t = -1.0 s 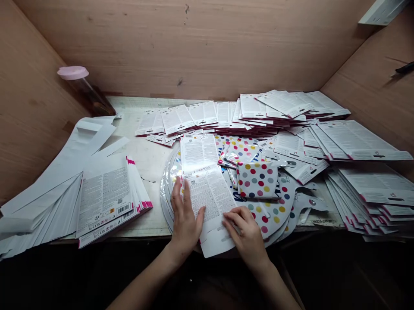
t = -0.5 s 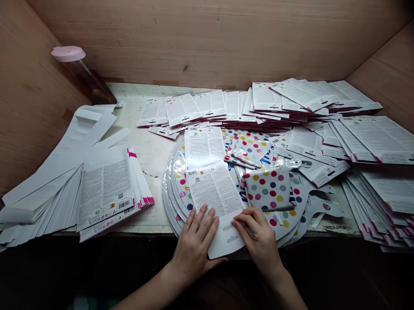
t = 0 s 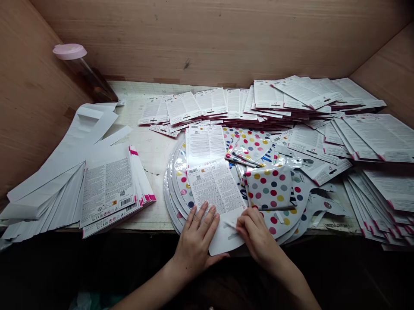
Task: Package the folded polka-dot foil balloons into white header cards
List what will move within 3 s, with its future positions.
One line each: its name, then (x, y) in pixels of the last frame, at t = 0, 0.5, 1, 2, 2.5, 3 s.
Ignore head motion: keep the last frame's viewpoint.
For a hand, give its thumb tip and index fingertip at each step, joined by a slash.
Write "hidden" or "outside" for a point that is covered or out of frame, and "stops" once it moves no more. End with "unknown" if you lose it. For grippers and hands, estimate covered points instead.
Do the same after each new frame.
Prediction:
white and pink header card package: (218, 205) (211, 200) (214, 199) (206, 195) (192, 103) (183, 101)
white header card with open flap: (206, 146) (206, 146) (206, 146) (206, 146) (206, 146) (197, 152)
thin white adhesive backing strip: (232, 226) (242, 249) (255, 279) hidden hidden hidden
left hand: (225, 253)/(221, 217) (205, 245)/(217, 236) (202, 233)/(208, 232) (193, 224)/(186, 227) (199, 147)/(184, 142) (183, 154)/(180, 157)
right hand: (244, 228)/(241, 235) (231, 243)/(220, 232) (248, 261)/(255, 268) (233, 216)/(228, 210) (250, 223)/(246, 219) (228, 218)/(222, 212)

